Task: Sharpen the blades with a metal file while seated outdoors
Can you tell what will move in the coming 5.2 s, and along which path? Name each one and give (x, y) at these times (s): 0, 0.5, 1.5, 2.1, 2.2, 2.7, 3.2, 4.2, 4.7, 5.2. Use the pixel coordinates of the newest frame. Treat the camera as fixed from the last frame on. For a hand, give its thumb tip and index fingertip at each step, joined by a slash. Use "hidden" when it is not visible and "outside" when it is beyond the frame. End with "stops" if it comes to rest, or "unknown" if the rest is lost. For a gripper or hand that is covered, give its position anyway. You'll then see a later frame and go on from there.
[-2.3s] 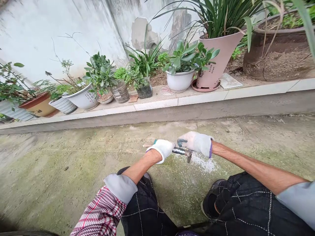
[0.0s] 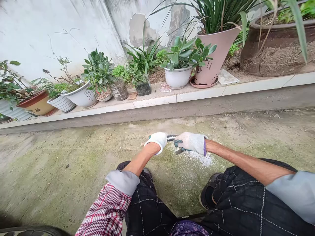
wooden stick wrapped in shiny metal: (166, 138) (172, 145) (168, 140) (167, 140) (168, 143) (170, 143) (164, 129) (169, 139) (166, 139) (172, 145)
dark stick with metal band: (180, 151) (197, 148) (194, 151) (177, 162) (180, 170) (178, 165) (177, 161) (185, 155) (180, 152) (189, 155)
left hand: (164, 140)/(165, 140) (171, 150)/(173, 148) (169, 144)/(171, 144) (163, 142)/(165, 142) (163, 145)/(165, 145) (169, 145)/(171, 145) (170, 136)/(173, 131) (171, 144)/(173, 144) (164, 141)/(165, 141) (169, 150)/(170, 150)
right hand: (179, 145)/(179, 148) (180, 139)/(181, 141) (178, 137)/(178, 140) (174, 148)/(176, 151) (175, 146)/(177, 149) (177, 138)/(179, 142) (176, 140)/(177, 143) (178, 137)/(179, 140) (176, 145)/(178, 147) (178, 141)/(180, 144)

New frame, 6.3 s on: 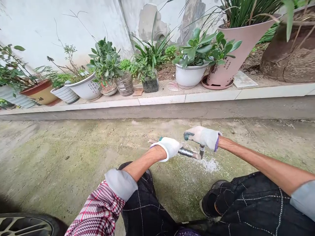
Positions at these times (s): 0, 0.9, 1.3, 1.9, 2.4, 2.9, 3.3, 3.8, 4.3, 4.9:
wooden stick wrapped in shiny metal: (179, 149) (183, 149) (174, 131) (180, 146) (171, 126) (174, 139) (175, 133) (168, 128) (177, 143) (174, 135)
dark stick with metal band: (202, 151) (207, 165) (208, 162) (210, 156) (185, 152) (187, 145) (201, 151) (183, 153) (202, 151) (197, 153)
left hand: (175, 151)/(177, 151) (177, 148)/(177, 149) (175, 135)/(175, 134) (176, 146)/(178, 146) (175, 132)/(175, 131) (170, 139)/(171, 140) (176, 138)/(177, 136) (169, 132)/(170, 132) (174, 143)/(174, 144) (177, 140)/(177, 139)
right hand: (188, 137)/(187, 141) (189, 140)/(188, 144) (181, 140)/(180, 143) (188, 137)/(187, 141) (182, 137)/(181, 141) (186, 137)/(186, 139) (186, 135)/(185, 137) (182, 142)/(183, 145) (186, 139)/(187, 143) (185, 134)/(185, 137)

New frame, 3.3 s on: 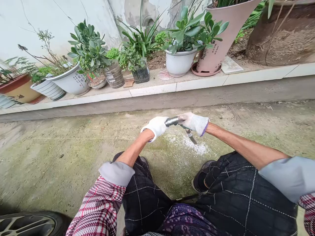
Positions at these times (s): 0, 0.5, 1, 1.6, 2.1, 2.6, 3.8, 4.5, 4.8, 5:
wooden stick wrapped in shiny metal: (166, 123) (160, 119) (169, 132) (165, 124) (161, 131) (166, 126) (162, 124) (165, 126) (162, 121) (163, 124)
dark stick with metal band: (190, 136) (175, 140) (191, 137) (187, 139) (175, 140) (187, 136) (178, 142) (190, 142) (181, 144) (175, 144)
left hand: (168, 127)/(169, 125) (161, 122)/(162, 122) (166, 132)/(167, 133) (169, 128)/(169, 128) (157, 133)/(157, 133) (167, 129)/(168, 128) (161, 125)/(162, 125) (167, 131)/(167, 130) (163, 125)/(163, 125) (162, 127)/(162, 126)
right hand: (177, 123)/(176, 125) (173, 130)/(174, 133) (177, 127)/(178, 131) (176, 122)/(176, 125) (174, 133)/(174, 135) (175, 129)/(174, 131) (173, 136)/(172, 138) (176, 127)/(174, 129) (173, 131)/(169, 134) (173, 135)/(173, 138)

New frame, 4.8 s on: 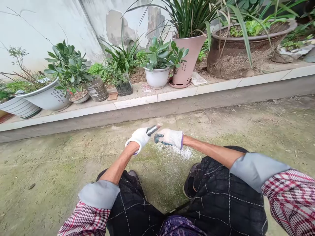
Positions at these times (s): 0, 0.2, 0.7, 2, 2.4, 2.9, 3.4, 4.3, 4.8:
wooden stick wrapped in shiny metal: (148, 132) (149, 135) (156, 147) (153, 135) (130, 121) (162, 146) (144, 130) (158, 145) (148, 132)
dark stick with metal band: (167, 152) (162, 154) (174, 158) (168, 144) (158, 149) (180, 144) (160, 152) (167, 163) (173, 171)
left hand: (149, 136)/(149, 136) (148, 137)/(149, 137) (153, 151)/(154, 152) (157, 143)/(158, 140) (137, 125)/(138, 121) (160, 150)/(162, 150) (146, 134)/(148, 132) (156, 146)/(158, 146) (147, 136)/(149, 135)
right hand: (158, 140)/(156, 144) (159, 145)/(159, 147) (165, 138)/(165, 141) (160, 131)/(163, 133) (156, 139)/(153, 142) (171, 129)/(167, 130) (159, 141)/(157, 144) (165, 138)/(163, 141) (160, 142)/(161, 145)

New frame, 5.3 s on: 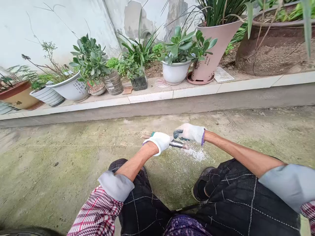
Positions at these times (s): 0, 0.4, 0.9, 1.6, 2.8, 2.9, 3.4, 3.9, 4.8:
wooden stick wrapped in shiny metal: (170, 142) (163, 129) (167, 138) (182, 131) (142, 111) (134, 111) (113, 122) (143, 116) (166, 130)
dark stick with metal band: (179, 158) (176, 151) (184, 147) (197, 142) (198, 143) (207, 146) (236, 139) (219, 149) (206, 151)
left hand: (166, 143)/(168, 143) (165, 132)/(167, 128) (162, 138)/(164, 138) (180, 131)/(181, 131) (147, 114)/(145, 112) (140, 116)/(139, 114) (119, 126)/(118, 124) (146, 121)/(147, 116) (168, 134)/(168, 131)
right hand: (180, 136)/(175, 139) (174, 135)/(170, 136) (179, 135)/(178, 136) (192, 128)/(190, 130) (191, 126)/(187, 129) (195, 128)/(190, 132) (223, 128)/(218, 130) (203, 123)/(198, 121) (179, 129)/(177, 129)

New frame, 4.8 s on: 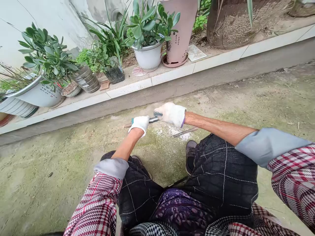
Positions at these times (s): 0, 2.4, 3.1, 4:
wooden stick wrapped in shiny metal: (148, 121) (149, 130) (149, 125) (146, 125)
dark stick with metal band: (185, 132) (180, 136) (175, 133) (167, 134)
left hand: (151, 124)/(151, 121) (155, 135)/(153, 133) (150, 128)/(151, 127) (145, 127)/(146, 127)
right hand: (158, 117)/(157, 117) (156, 122)/(155, 125) (158, 117)/(157, 120) (157, 123)/(157, 124)

